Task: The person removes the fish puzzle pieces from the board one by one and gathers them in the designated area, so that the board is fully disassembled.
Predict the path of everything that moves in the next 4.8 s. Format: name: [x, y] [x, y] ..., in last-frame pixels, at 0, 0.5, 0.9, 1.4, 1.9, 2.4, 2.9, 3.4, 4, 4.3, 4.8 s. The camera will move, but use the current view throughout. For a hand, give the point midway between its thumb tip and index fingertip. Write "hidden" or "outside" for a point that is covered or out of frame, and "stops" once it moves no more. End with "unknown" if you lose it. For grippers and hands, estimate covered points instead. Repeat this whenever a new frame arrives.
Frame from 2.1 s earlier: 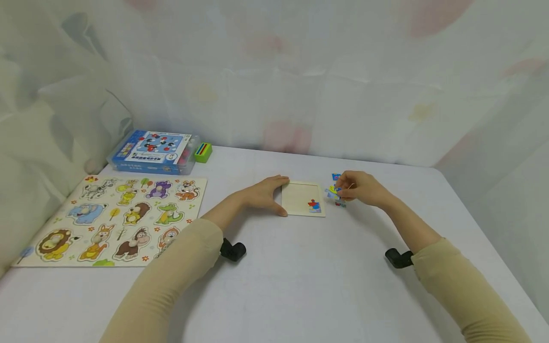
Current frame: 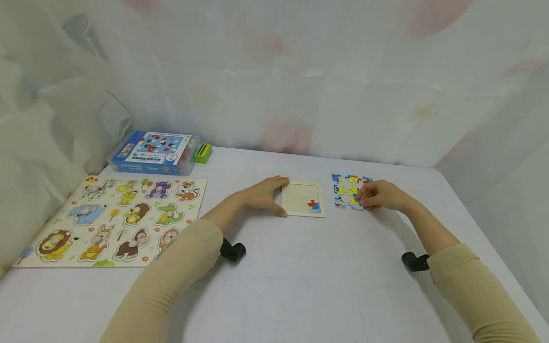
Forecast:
right hand: [355, 203] [352, 197] [337, 197] [321, 201] [311, 205] [306, 207] [305, 209] [305, 209] [306, 208] [306, 208] [309, 204]

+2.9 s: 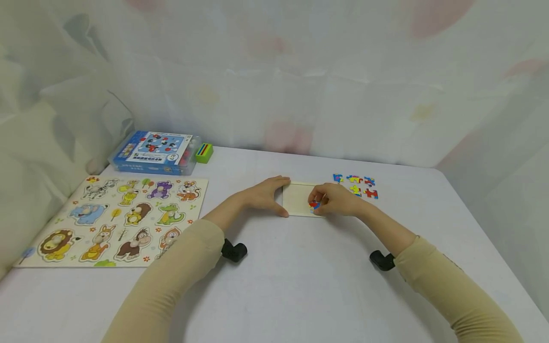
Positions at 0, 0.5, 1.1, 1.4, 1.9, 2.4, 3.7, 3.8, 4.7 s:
red and blue puzzle piece: [315, 205] [316, 205] [317, 204] [317, 204] [317, 204] [325, 201] [375, 198] [375, 198] [376, 203]
right hand: [307, 209] [307, 209] [307, 208] [308, 208] [311, 204] [320, 199] [371, 197] [372, 198] [372, 202]

